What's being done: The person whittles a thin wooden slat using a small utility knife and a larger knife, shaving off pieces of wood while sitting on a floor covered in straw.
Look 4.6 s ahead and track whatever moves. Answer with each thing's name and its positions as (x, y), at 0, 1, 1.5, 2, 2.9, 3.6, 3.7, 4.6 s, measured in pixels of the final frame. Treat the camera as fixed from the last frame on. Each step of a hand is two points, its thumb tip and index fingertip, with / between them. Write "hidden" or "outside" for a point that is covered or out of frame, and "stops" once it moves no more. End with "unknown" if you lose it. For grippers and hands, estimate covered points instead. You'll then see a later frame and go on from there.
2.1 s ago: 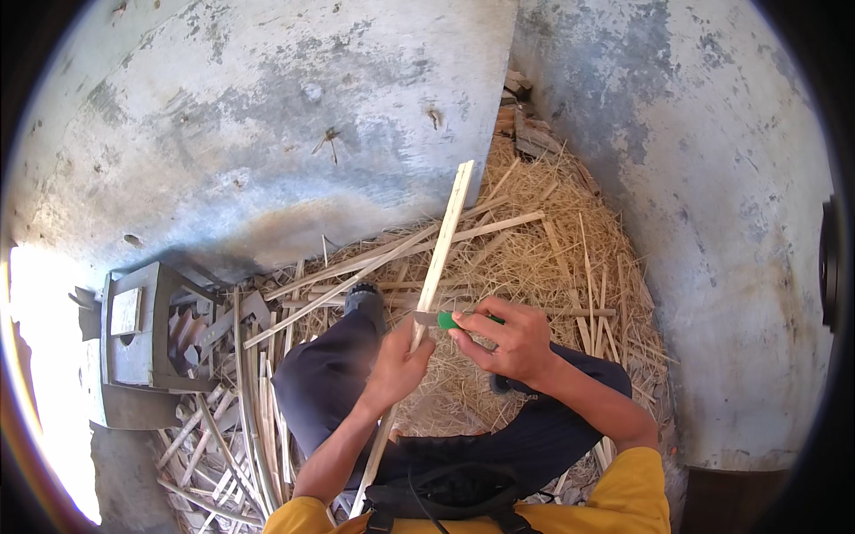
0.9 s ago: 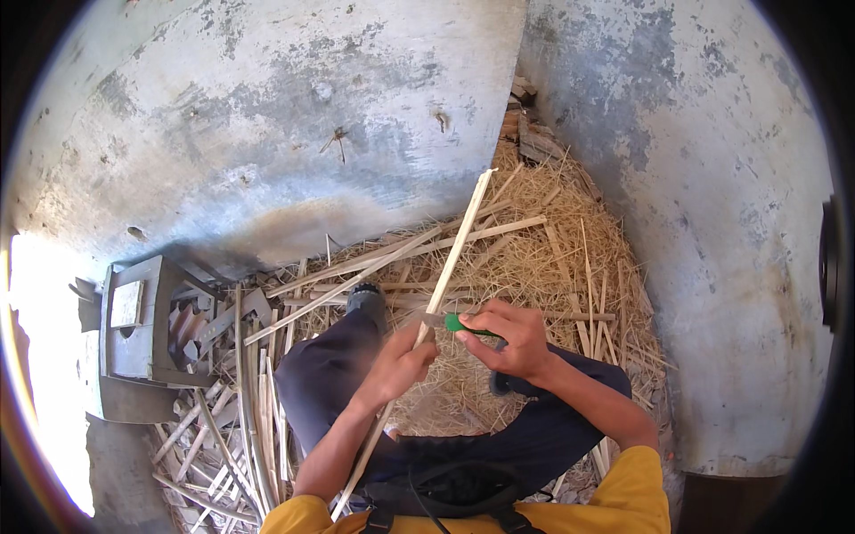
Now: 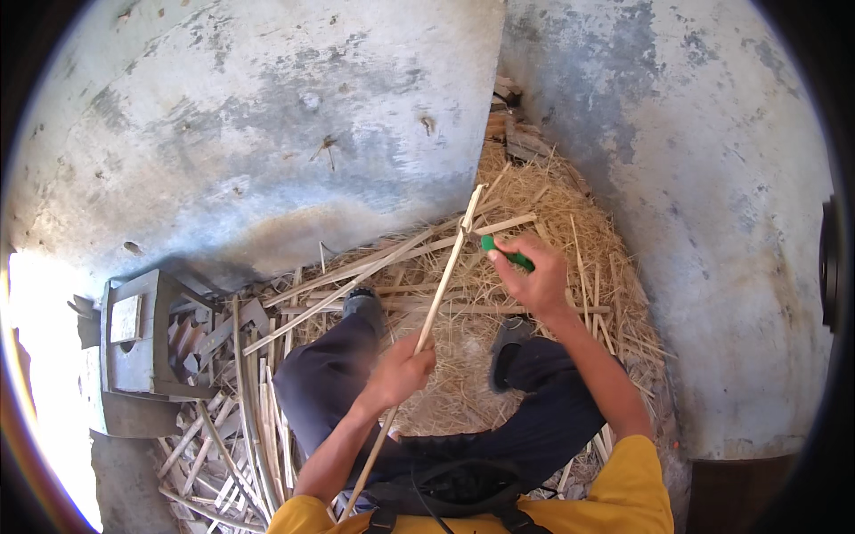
thin pale wooden slat: (426, 330) (435, 322) (424, 313) (424, 319) (348, 387) (400, 391) (405, 390) (441, 339)
green utility knife: (501, 251) (494, 273) (455, 323) (473, 287) (655, 326) (630, 349) (615, 354) (536, 298)
left hand: (427, 354)/(422, 353) (447, 338)/(440, 336) (440, 335)/(427, 314) (432, 337)/(414, 329) (368, 416)/(364, 412) (418, 421)/(404, 423) (424, 419)/(412, 419) (460, 357)/(445, 357)
right hand: (481, 269)/(484, 259) (487, 282)/(491, 268) (455, 334)/(460, 318) (467, 296)/(471, 286) (665, 308)/(655, 306) (640, 335)/(627, 320) (621, 346)/(609, 328) (529, 310)/(532, 289)

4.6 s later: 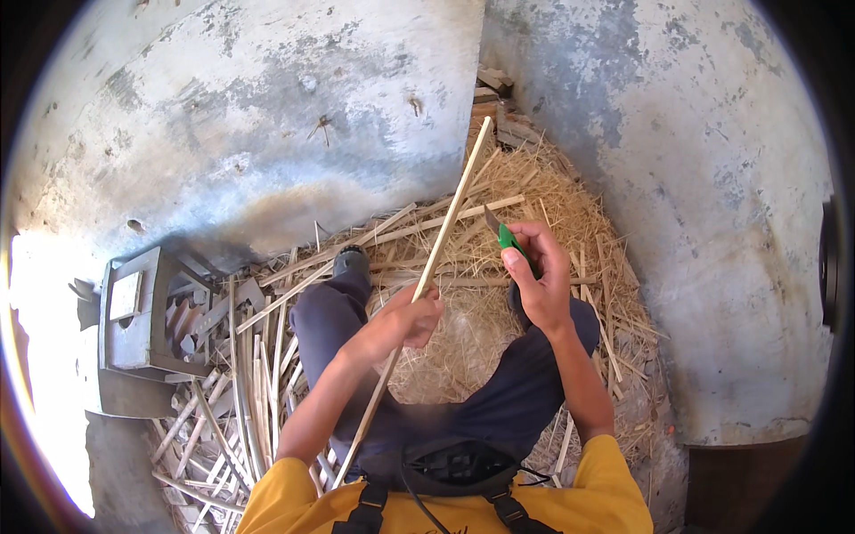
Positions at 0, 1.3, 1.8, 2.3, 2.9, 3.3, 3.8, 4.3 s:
thin pale wooden slat: (422, 287) (425, 260) (427, 263) (418, 269) (427, 282) (431, 273) (435, 275) (440, 278)
green utility knife: (509, 242) (470, 262) (459, 270) (456, 252) (518, 183) (521, 184) (527, 180) (543, 171)
left hand: (440, 305)/(426, 306) (455, 287)/(437, 279) (458, 285)/(447, 286) (446, 293)/(421, 289) (449, 303)/(423, 301) (441, 279)/(430, 295) (449, 283)/(432, 288) (457, 286)/(437, 289)
right hand: (502, 252)/(505, 234) (465, 273)/(471, 255) (456, 279)/(462, 262) (454, 260)/(458, 243) (512, 181)/(516, 178) (514, 184)/(518, 177) (517, 184)/(518, 177) (513, 173)/(513, 168)

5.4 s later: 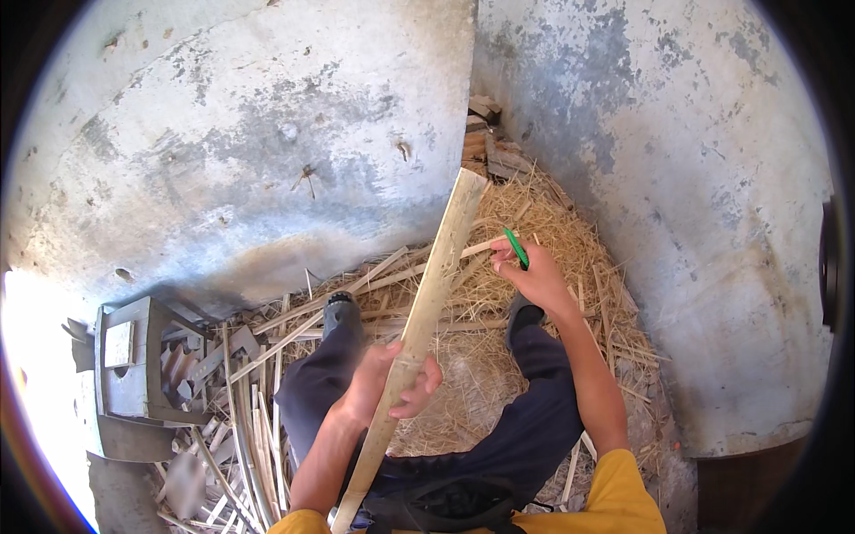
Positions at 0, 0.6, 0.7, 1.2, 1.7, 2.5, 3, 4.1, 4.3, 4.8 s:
thin pale wooden slat: (417, 336) (425, 340) (420, 341) (430, 335) (414, 326) (420, 326) (419, 319) (419, 328) stops
green utility knife: (516, 247) (497, 309) (494, 307) (494, 259) (475, 265) (484, 290) (452, 327) (496, 287) (466, 322) (453, 323)
left hand: (393, 339)/(430, 389) (409, 339)/(444, 361) (411, 332)/(437, 352) (436, 342)/(435, 344) (438, 342)/(408, 326) (431, 356)/(420, 343) (428, 354)/(422, 337) (423, 362)/(412, 349) (419, 361)/(416, 351) (425, 360)/(415, 362)
right hand: (498, 262)/(496, 244) (488, 317)/(497, 280) (490, 317)/(496, 288) (462, 273)/(464, 255) (438, 277)/(440, 263) (476, 298)/(475, 285) (449, 338)/(447, 315) (490, 285)/(491, 267) (460, 330)/(457, 307) (449, 333)/(445, 309)

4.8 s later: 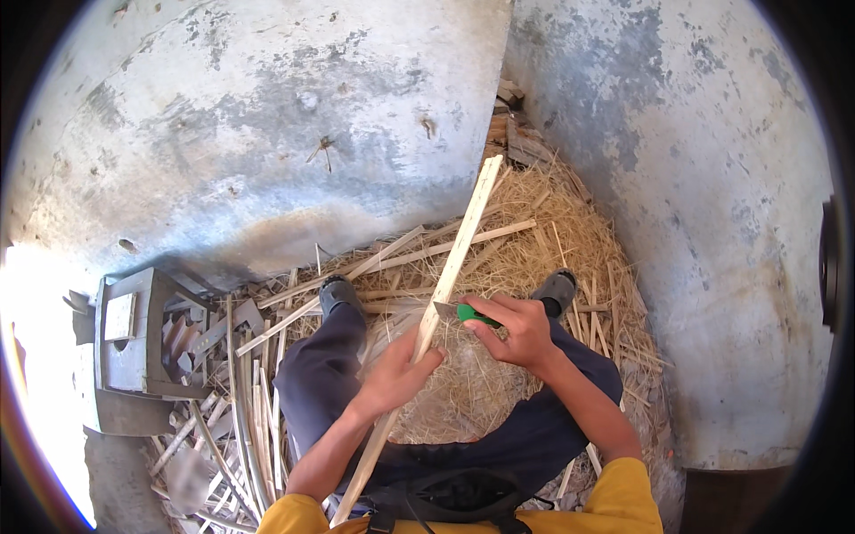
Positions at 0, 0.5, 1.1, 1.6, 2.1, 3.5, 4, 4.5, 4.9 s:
thin pale wooden slat: (430, 320) (430, 321) (438, 338) (443, 338) (431, 323) (433, 326) (445, 334) stops
green utility knife: (473, 314) (474, 310) (548, 224) (575, 221) (484, 304) (510, 259) (584, 231) (529, 250) (527, 242)
left hand: (440, 350)/(429, 352) (433, 358)/(423, 358) (438, 373)/(433, 352) (450, 363)/(435, 353) (444, 344)/(424, 335) (440, 352)/(429, 337) (453, 365)/(437, 349) (451, 359)/(434, 344) (444, 361)/(433, 347)
right hand: (468, 325)/(465, 299) (472, 313)/(472, 289) (543, 224)/(547, 213) (568, 218)/(569, 214) (479, 313)/(481, 295) (498, 275)/(501, 258) (574, 220)/(572, 223) (521, 254)/(525, 243) (518, 247)/(521, 234)

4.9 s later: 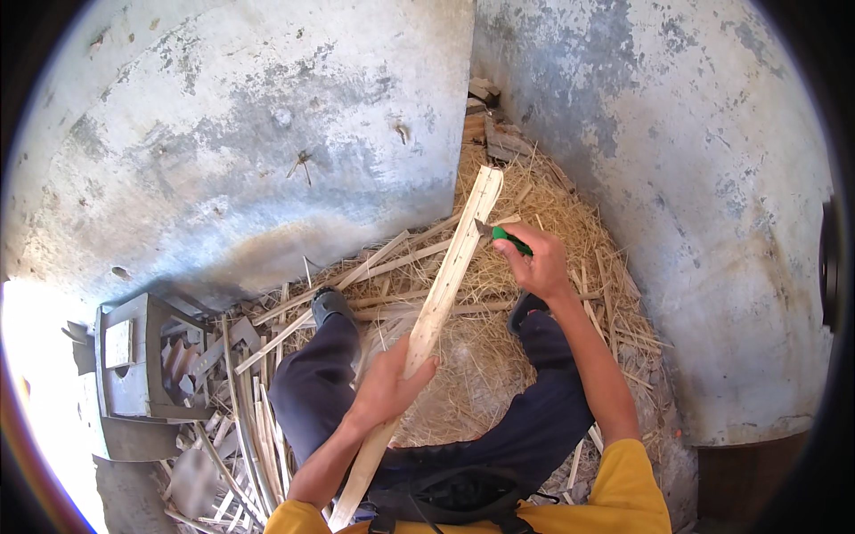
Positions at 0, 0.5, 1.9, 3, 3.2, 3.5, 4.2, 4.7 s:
thin pale wooden slat: (427, 330) (447, 345) (442, 347) (414, 330) (413, 330) (411, 328) stops
green utility knife: (506, 236) (576, 204) (531, 236) (483, 268) (470, 285) (454, 300) (437, 335) (438, 331)
left hand: (433, 361)/(422, 348) (439, 378)/(429, 357) (432, 363)/(453, 358) (424, 345)/(415, 360) (437, 349)/(415, 361) (430, 345)/(421, 359) (418, 346)/(417, 333) (415, 344)/(412, 334)
right hand: (497, 242)/(500, 230) (556, 194)/(559, 200) (504, 234)/(502, 219) (475, 277)/(476, 258) (461, 296)/(463, 273) (451, 313)/(451, 292) (439, 345)/(432, 327) (439, 341)/(434, 324)

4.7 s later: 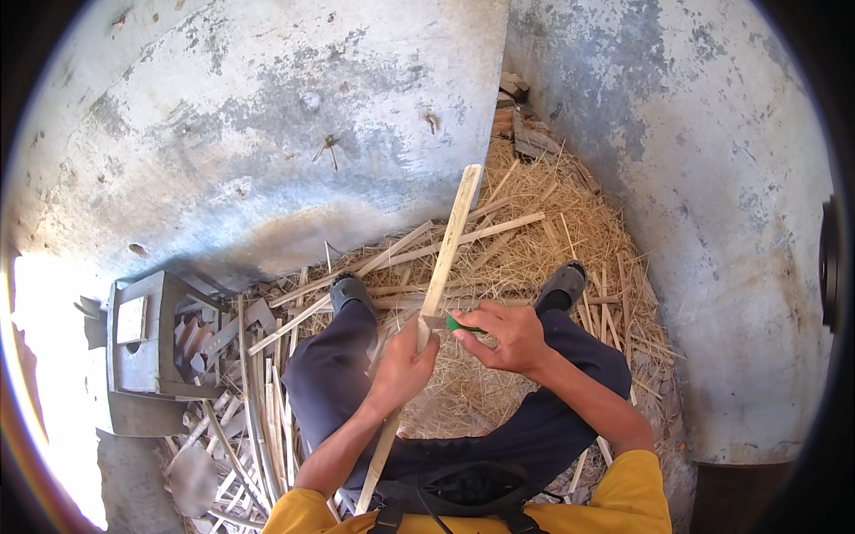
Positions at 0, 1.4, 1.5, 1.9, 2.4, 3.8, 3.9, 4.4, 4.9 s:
thin pale wooden slat: (429, 316) (429, 327) (431, 329) (436, 334) (439, 335) (427, 330) stops
green utility knife: (460, 324) (491, 272) (498, 268) (523, 239) (531, 232) (452, 328) (451, 327) (453, 318) (466, 300)
left hand: (434, 336)/(433, 325) (436, 345)/(431, 333) (436, 344)/(429, 342) (442, 350)/(433, 350) (449, 363)/(440, 357) (431, 359)/(436, 352) stops
right hand: (460, 334)/(456, 316) (486, 280)/(487, 265) (491, 271)/(492, 257) (516, 235)/(516, 229) (533, 235)/(537, 235) (455, 338)/(454, 326) (455, 337)/(455, 325) (461, 326)/(459, 315) (470, 309)/(469, 297)

